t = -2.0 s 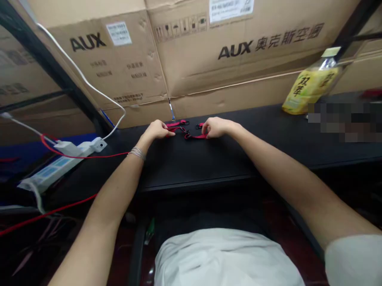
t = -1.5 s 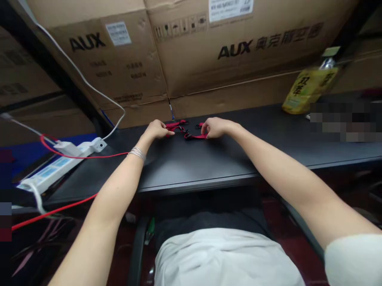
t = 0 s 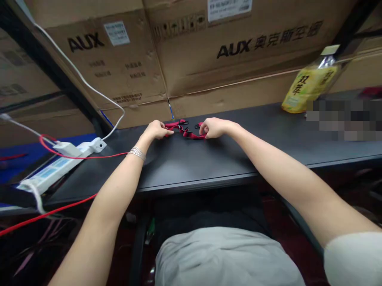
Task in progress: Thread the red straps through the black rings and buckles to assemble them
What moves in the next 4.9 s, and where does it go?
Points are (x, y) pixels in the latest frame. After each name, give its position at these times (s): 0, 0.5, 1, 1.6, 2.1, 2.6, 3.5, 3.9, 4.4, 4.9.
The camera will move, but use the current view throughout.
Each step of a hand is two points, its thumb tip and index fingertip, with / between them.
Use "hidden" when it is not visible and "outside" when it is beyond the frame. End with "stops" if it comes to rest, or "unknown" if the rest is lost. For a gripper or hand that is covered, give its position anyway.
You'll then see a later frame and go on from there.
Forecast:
red strap with black ring and buckle: (173, 128) (173, 129) (174, 130) (176, 132) (177, 133) (177, 132) (178, 132) (179, 132) (181, 135) (182, 135)
left hand: (174, 134)/(167, 134) (175, 136)/(169, 134) (175, 136)/(169, 135) (178, 138)/(171, 136) (178, 139)/(172, 137) (178, 139)/(173, 137) (178, 139)/(173, 137) (179, 139)/(175, 134) (180, 141)/(177, 137) (180, 141)/(178, 137)

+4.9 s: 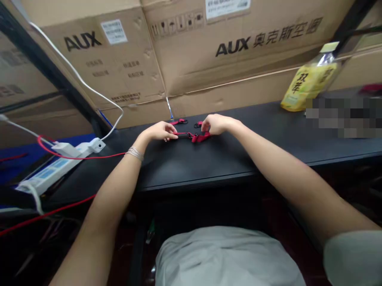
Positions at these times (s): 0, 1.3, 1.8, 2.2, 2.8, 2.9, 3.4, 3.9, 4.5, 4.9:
red strap with black ring and buckle: (201, 138) (197, 131) (197, 126) (197, 128) (201, 135) (202, 135) (202, 135) (203, 137) stops
right hand: (212, 135)/(203, 133) (206, 132)/(205, 131) (206, 118)/(205, 118) (206, 119)/(204, 118) (204, 130)/(202, 127) (204, 131)/(201, 127) (205, 131)/(201, 128) stops

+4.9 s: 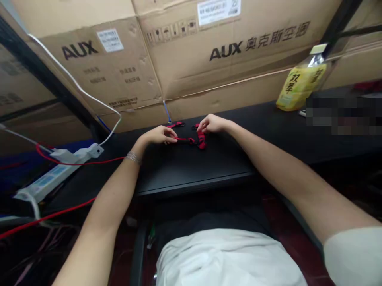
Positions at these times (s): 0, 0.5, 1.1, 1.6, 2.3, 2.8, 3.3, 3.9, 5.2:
red strap with black ring and buckle: (183, 140) (184, 141) (186, 142) (186, 142) (187, 140) (184, 135) (184, 134) (181, 133) (175, 135)
red strap with black ring and buckle: (202, 140) (203, 140) (204, 140) (205, 140) (205, 139) (201, 138) (199, 138) (198, 137) (203, 128)
left hand: (178, 143)/(177, 140) (178, 145)/(179, 142) (180, 146)/(180, 143) (180, 146)/(180, 143) (182, 144)/(180, 143) (181, 141)/(176, 141) (181, 138)/(174, 139) (177, 138)/(170, 136) (167, 138)/(167, 139)
right hand: (204, 134)/(197, 133) (205, 134)/(197, 133) (204, 134)/(197, 134) (206, 134)/(198, 134) (205, 134)/(198, 135) (206, 134)/(197, 134) (205, 134)/(196, 134) (206, 133)/(198, 132) (211, 124)/(211, 124)

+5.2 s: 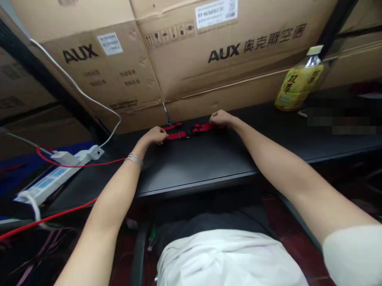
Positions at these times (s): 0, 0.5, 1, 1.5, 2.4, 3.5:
red strap with black ring and buckle: (202, 129) (200, 130) (199, 133) (197, 133) (191, 122) (183, 124)
left hand: (167, 139)/(167, 140) (164, 140)/(165, 140) (163, 140)/(167, 137) (165, 139)/(167, 139) (170, 139)/(172, 141) (179, 137)/(181, 137)
right hand: (210, 125)/(210, 125) (210, 130)/(208, 129) (212, 131)/(207, 130) (205, 130)/(204, 127) (196, 121)/(196, 117) (188, 124)/(188, 119)

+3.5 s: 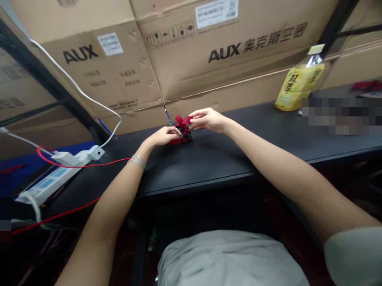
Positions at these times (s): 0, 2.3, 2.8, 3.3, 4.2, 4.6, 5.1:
red strap with black ring and buckle: (183, 124) (180, 123) (185, 125) (181, 128) (195, 134) stops
right hand: (189, 124)/(188, 119) (186, 124)/(186, 121) (189, 138)/(191, 130) (192, 136)/(191, 129) (194, 130)/(189, 127) stops

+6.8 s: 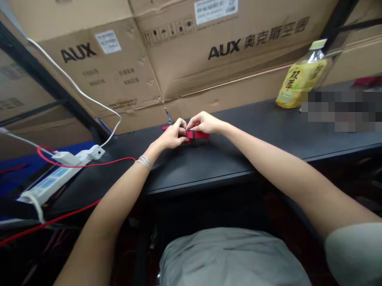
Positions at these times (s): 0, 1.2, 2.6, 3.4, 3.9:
red strap with black ring and buckle: (186, 141) (191, 143) (188, 141) (181, 130) hidden
red strap with black ring and buckle: (198, 135) (203, 135) (200, 134) (191, 138) (188, 142)
left hand: (188, 141)/(186, 130) (193, 142)/(188, 133) (187, 141)/(190, 139) (186, 132)/(183, 132) unknown
right hand: (190, 133)/(186, 131) (198, 135)/(191, 133) (194, 127)/(193, 125) (191, 124)/(194, 124) (187, 128)/(192, 128)

